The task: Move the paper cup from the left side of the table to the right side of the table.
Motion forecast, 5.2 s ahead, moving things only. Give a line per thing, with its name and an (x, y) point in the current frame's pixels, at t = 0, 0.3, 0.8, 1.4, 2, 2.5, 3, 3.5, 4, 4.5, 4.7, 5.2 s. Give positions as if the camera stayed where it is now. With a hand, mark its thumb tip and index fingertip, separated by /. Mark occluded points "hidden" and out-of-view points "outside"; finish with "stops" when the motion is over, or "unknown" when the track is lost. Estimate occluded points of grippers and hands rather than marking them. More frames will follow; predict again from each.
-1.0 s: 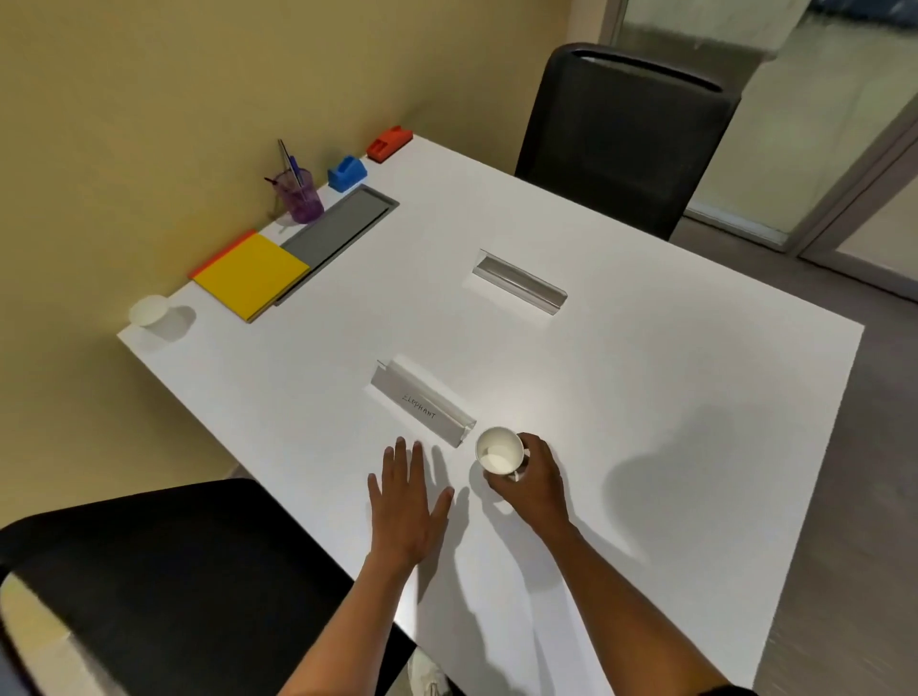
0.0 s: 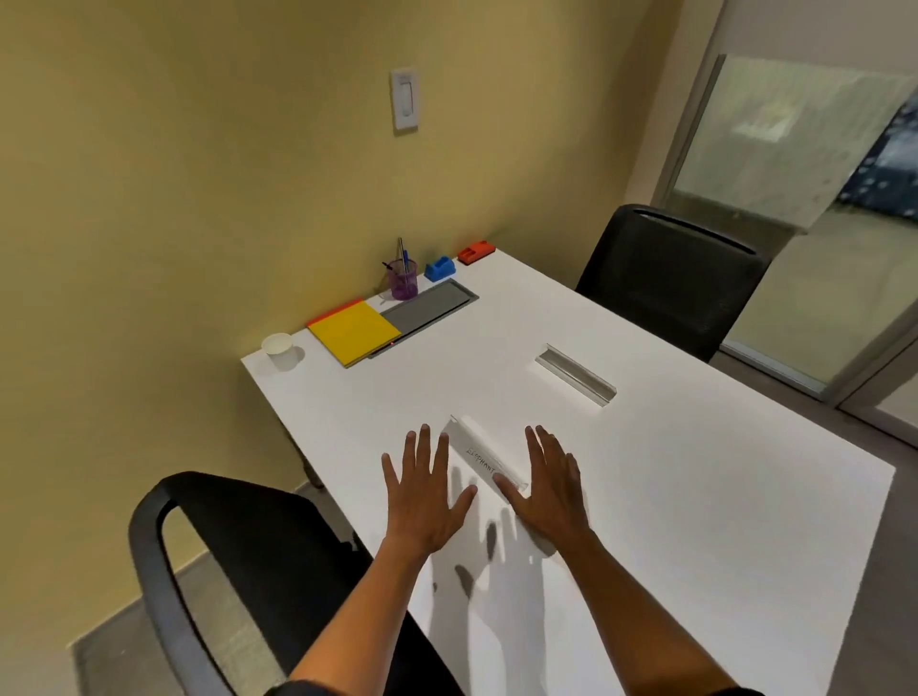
white paper cup: (278, 349) (278, 349) (278, 349) (278, 349) (278, 349) (278, 349) (278, 343) (263, 344) (319, 431) outside outside hidden
left hand: (471, 481)/(438, 431) (377, 463)/(349, 408) (164, 487)/(137, 429) (115, 446)/(97, 403) (212, 382)/(203, 352) (227, 384)/(220, 354) (232, 370)/(224, 342) (235, 368)/(240, 333) (271, 432)/(297, 379) (417, 643)/(464, 561) outside outside
right hand: (497, 476)/(531, 428) (404, 464)/(443, 411) (227, 473)/(276, 411) (181, 417)/(232, 371) (240, 361)/(282, 333) (250, 354)/(285, 325) (256, 350)/(287, 326) (232, 351)/(273, 320) (281, 434)/(338, 406) outside outside unknown

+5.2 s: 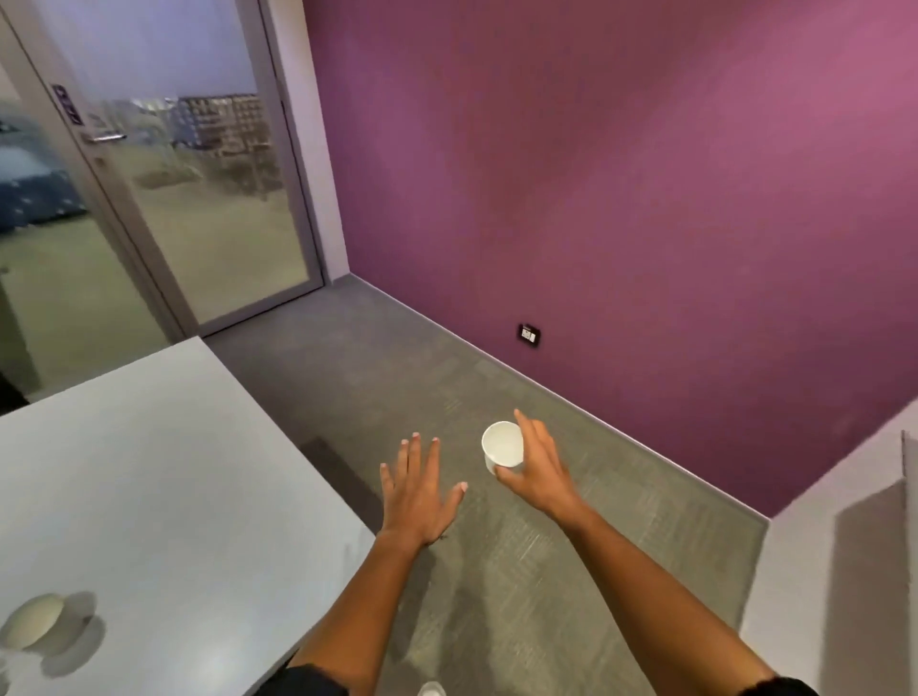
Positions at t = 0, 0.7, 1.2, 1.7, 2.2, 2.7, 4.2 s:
white paper cup: (503, 446) (514, 325) (430, 281) (337, 277) (234, 314) (119, 391) outside
left hand: (462, 482)/(433, 439) (476, 332)/(453, 312) (405, 289)/(378, 278) (330, 283)/(295, 280) (228, 327)/(183, 334) (134, 408)/(81, 436) (27, 480)/outside
right hand: (492, 467)/(519, 413) (507, 329)/(523, 298) (430, 282)/(433, 256) (343, 276)/(333, 252) (243, 312)/(220, 288) (139, 381)/(96, 366) outside

